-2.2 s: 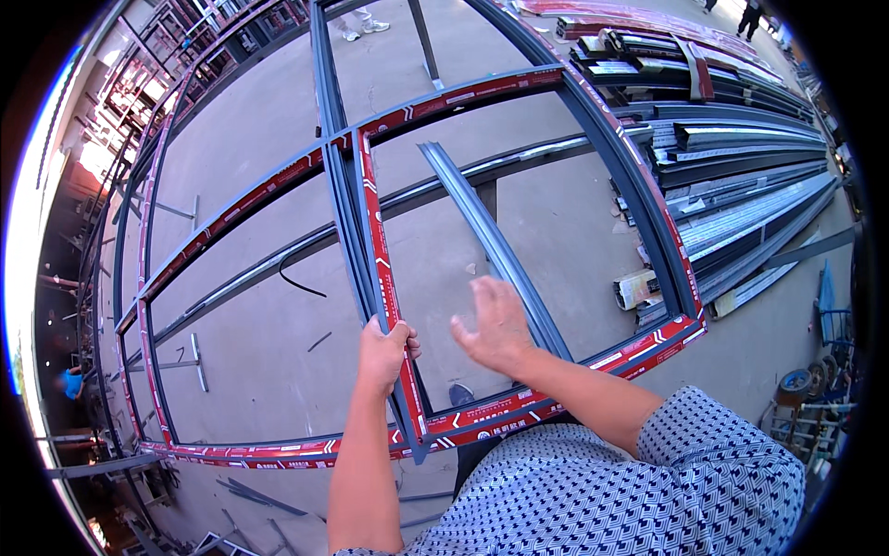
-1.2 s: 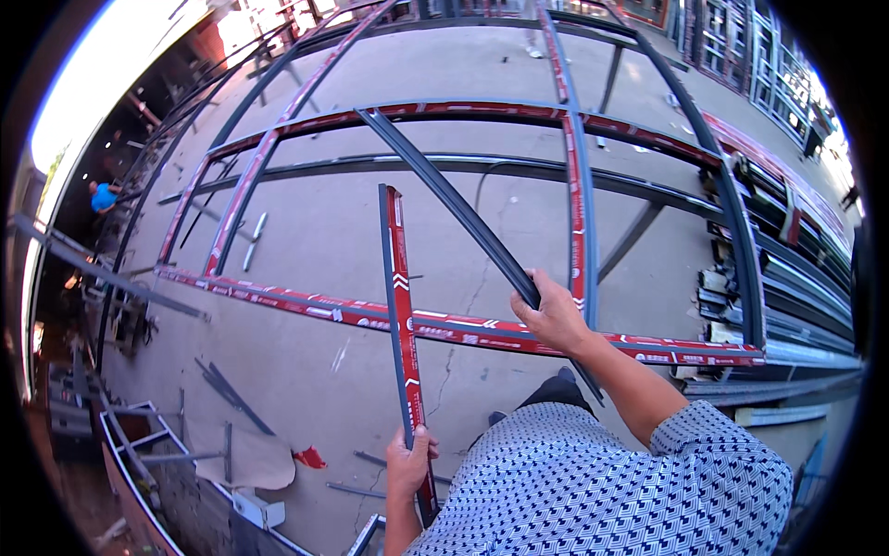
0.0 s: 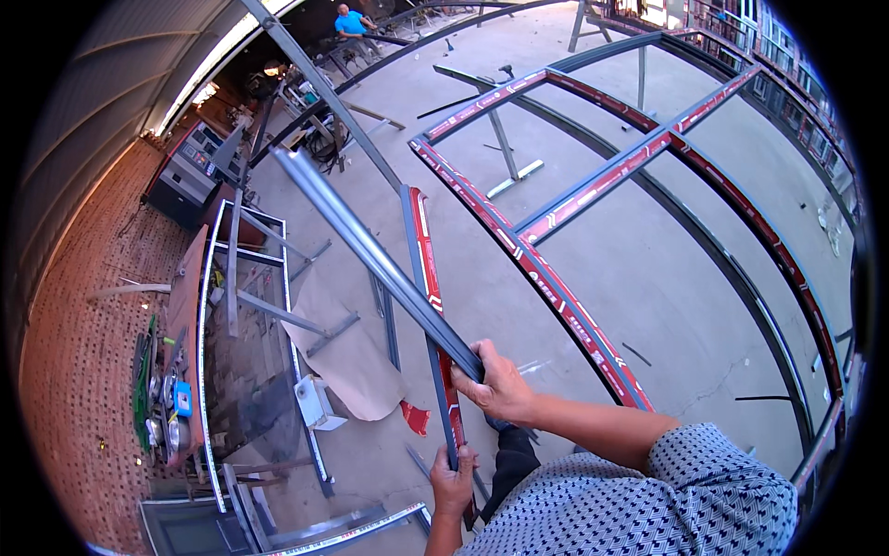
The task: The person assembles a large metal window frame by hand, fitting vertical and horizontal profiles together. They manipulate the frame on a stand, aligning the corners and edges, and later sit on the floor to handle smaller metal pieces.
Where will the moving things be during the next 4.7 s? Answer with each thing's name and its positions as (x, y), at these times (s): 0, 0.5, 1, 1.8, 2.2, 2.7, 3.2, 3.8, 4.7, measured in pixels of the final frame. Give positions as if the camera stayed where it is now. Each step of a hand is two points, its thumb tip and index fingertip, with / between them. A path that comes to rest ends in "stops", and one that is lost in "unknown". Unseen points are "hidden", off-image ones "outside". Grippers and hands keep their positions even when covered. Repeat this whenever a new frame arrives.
dark metal profile with red tape: (436, 341) (394, 231) (343, 217) (320, 191) (308, 176) (292, 161) (270, 153) (247, 169) (227, 174)
dark gray metal strips: (403, 289) (400, 199) (348, 194) (321, 175) (308, 163) (291, 152) (269, 145) (246, 162) (227, 169)
left hand: (466, 446)/(465, 446) (392, 330)/(383, 330) (354, 291)/(343, 292) (319, 208)/(321, 225) (311, 185)/(315, 201) (294, 170)/(297, 183) (268, 160)/(271, 172) (246, 171)/(247, 180) (226, 175)/(227, 181)
right hand: (452, 372)/(469, 356) (376, 261)/(389, 266) (328, 221)/(341, 223) (309, 182)/(319, 190) (299, 171)/(310, 176) (283, 159)/(295, 161) (263, 150)/(271, 152) (243, 163)/(249, 166) (261, 172)/(263, 167)

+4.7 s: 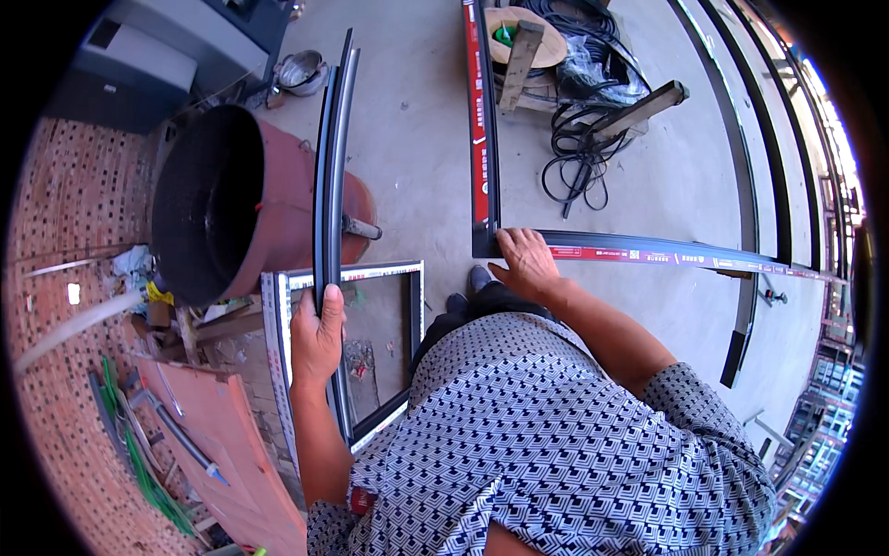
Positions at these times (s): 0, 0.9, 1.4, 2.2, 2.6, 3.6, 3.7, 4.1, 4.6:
dark metal profile with red tape: (325, 236) (512, 42) (581, 47) (623, 97) (611, 91) (540, 15) (528, 5) outside outside
dark gray metal strips: (335, 222) (527, 42) (594, 51) (636, 106) (624, 100) (554, 19) (542, 8) outside outside
left hand: (332, 287)/(338, 309) (491, 47)/(472, 69) (536, 49)/(510, 67) (586, 86)/(562, 92) (578, 77)/(552, 83) (508, 9)/(485, 23) (499, 0)/(478, 16) outside outside
right hand: (494, 266)/(500, 232) (464, 258)/(493, 254) (461, 250)/(482, 243) (473, 255)/(489, 249) (468, 252)/(494, 247) (463, 168)/(474, 161) (466, 160)/(478, 154) (464, 75)/(488, 79) (471, 8)/(486, 7)

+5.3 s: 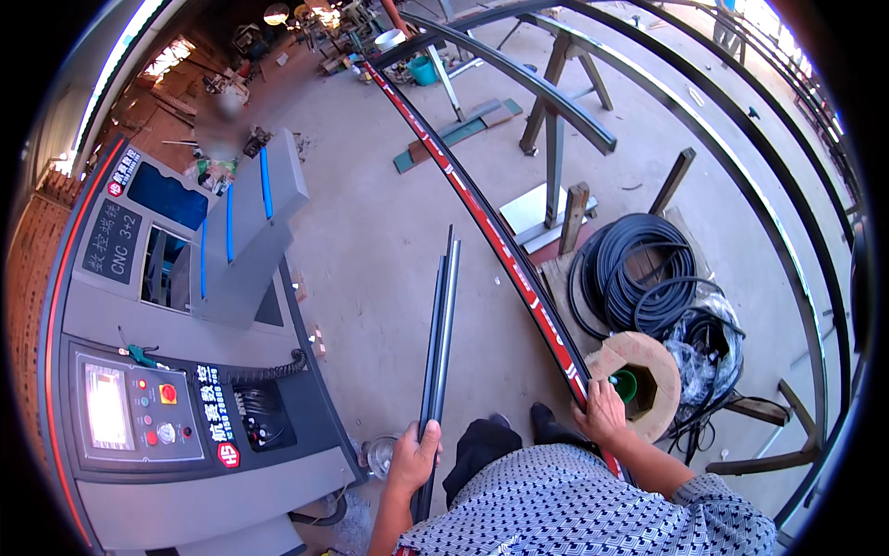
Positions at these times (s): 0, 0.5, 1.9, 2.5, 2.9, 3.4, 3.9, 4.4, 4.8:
dark metal profile with red tape: (432, 389) (324, 265) (301, 101) (323, 92) (325, 88) (339, 69) (359, 54) (394, 28) (418, 19)
dark gray metal strips: (440, 375) (331, 253) (305, 97) (327, 89) (330, 85) (344, 67) (364, 54) (399, 28) (423, 20)
left hand: (432, 422)/(436, 438) (322, 283)/(330, 306) (295, 107)/(294, 121) (313, 99)/(311, 110) (314, 93)/(311, 104) (326, 73)/(328, 80) (348, 56)/(343, 63) (383, 27)/(377, 34) (408, 17)/(403, 24)
right hand: (574, 405)/(592, 389) (496, 264)/(513, 248) (299, 14)/(309, 13) (387, 62)/(401, 65) (397, 61)/(413, 60) (423, 80)/(439, 70) (415, 78)/(425, 72) (429, 69)/(439, 68) (420, 64)/(425, 68)

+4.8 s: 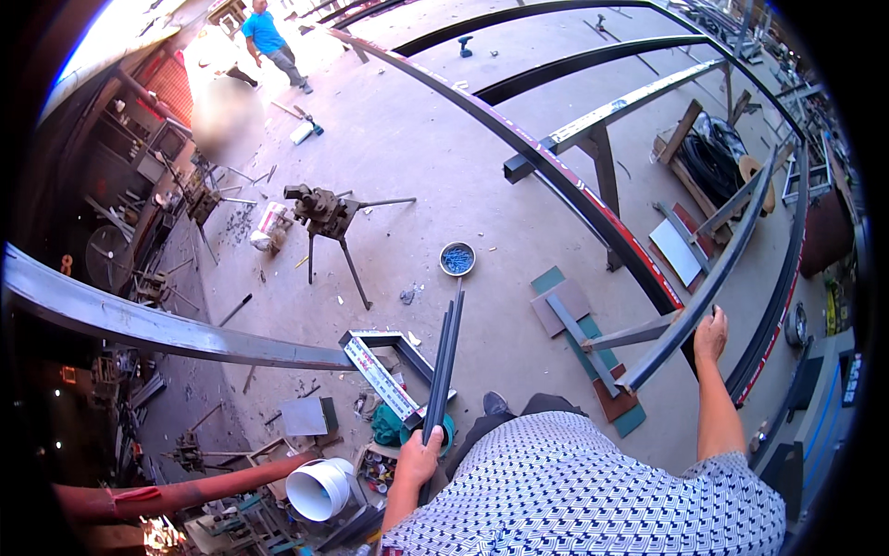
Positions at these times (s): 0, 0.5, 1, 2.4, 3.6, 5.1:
dark metal profile with red tape: (436, 403) (406, 333) (377, 260) (339, 169) (305, 147) (243, 176)
dark gray metal strips: (444, 389) (414, 319) (381, 246) (344, 161) (306, 143) (242, 175)
left hand: (439, 427)/(433, 445) (405, 356)/(400, 379) (381, 277)/(382, 305) (336, 171)/(334, 192) (306, 141)/(313, 158) (244, 171)/(254, 174)
right hand: (710, 317)/(715, 306) (620, 248)/(631, 226) (521, 154)/(532, 139) (422, 144)/(432, 150) (379, 98)/(386, 101) (276, 134)/(278, 137)

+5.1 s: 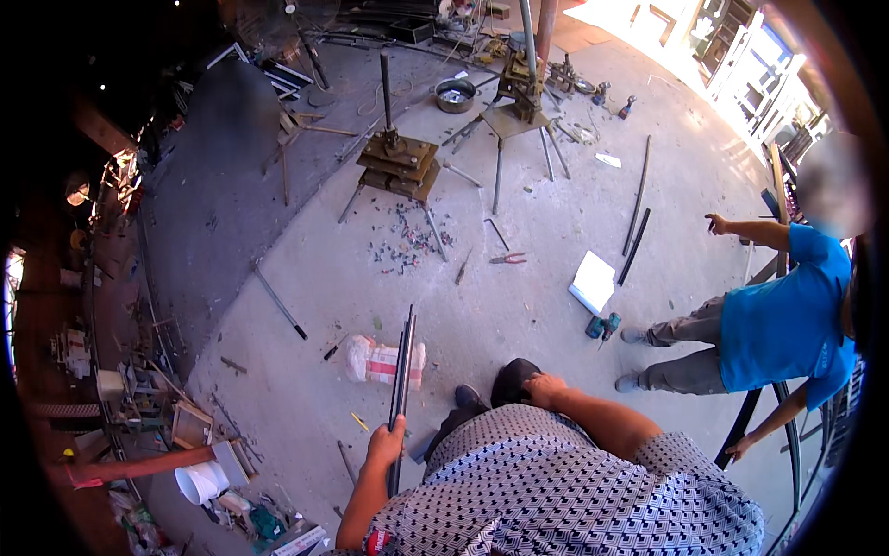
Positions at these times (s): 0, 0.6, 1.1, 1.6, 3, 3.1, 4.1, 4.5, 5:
dark metal profile with red tape: (397, 403) (389, 351) (375, 277) (354, 232) (398, 264) (398, 265) (392, 251) (384, 246) (376, 244)
dark gray metal strips: (404, 389) (396, 339) (387, 271) (368, 233) (406, 270) (406, 269) (399, 254) (390, 246) (384, 244)
left hand: (401, 416)/(401, 439) (390, 368)/(383, 395) (364, 293)/(345, 312) (340, 236)/(319, 242) (396, 267)/(380, 261) (396, 268)/(381, 262) (418, 262)/(410, 255) (413, 257)/(404, 252) (406, 249)/(397, 245)
right hand: (521, 404)/(524, 392) (489, 327)/(489, 329) (469, 315)/(463, 318) (381, 304)/(389, 311) (378, 357)/(378, 355) (382, 363)/(382, 360) (384, 351)/(388, 348) (405, 344)/(411, 341) (405, 343)/(410, 338)

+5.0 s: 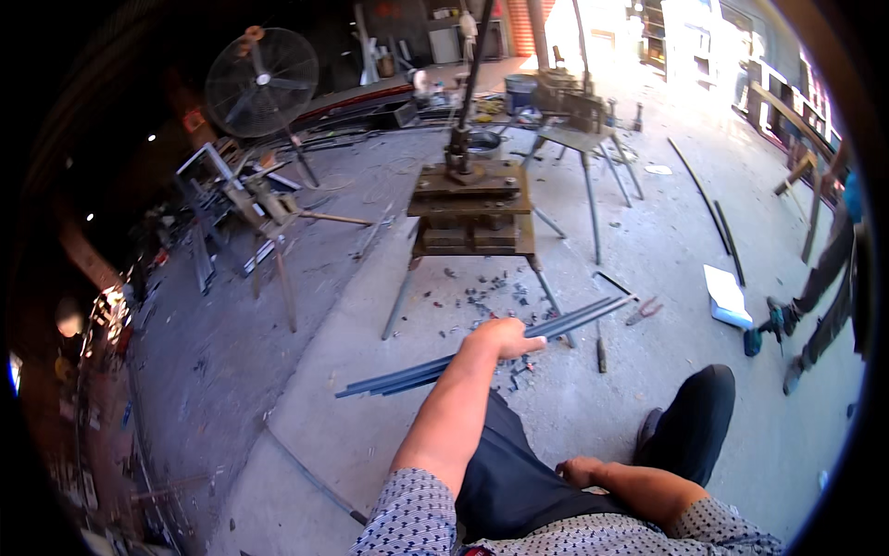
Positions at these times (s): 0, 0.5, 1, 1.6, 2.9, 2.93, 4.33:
dark metal profile with red tape: (479, 354) (512, 332) (521, 323) (527, 327) (472, 346) (463, 350) (382, 415)
dark gray metal strips: (493, 350) (529, 330) (538, 321) (545, 325) (488, 343) (479, 346) (395, 399)
left hand: (540, 344)/(512, 346) (526, 338)/(501, 347) (528, 327)/(502, 336) (535, 332)/(506, 338) (510, 342)/(481, 345) (504, 342)/(474, 346) (388, 413)/(376, 438)
right hand: (557, 485)/(555, 475) (550, 468)/(554, 463) (687, 402)/(698, 393) (676, 418)/(680, 425) (488, 478)/(506, 458) (486, 479)/(504, 459) (484, 485)/(493, 479)

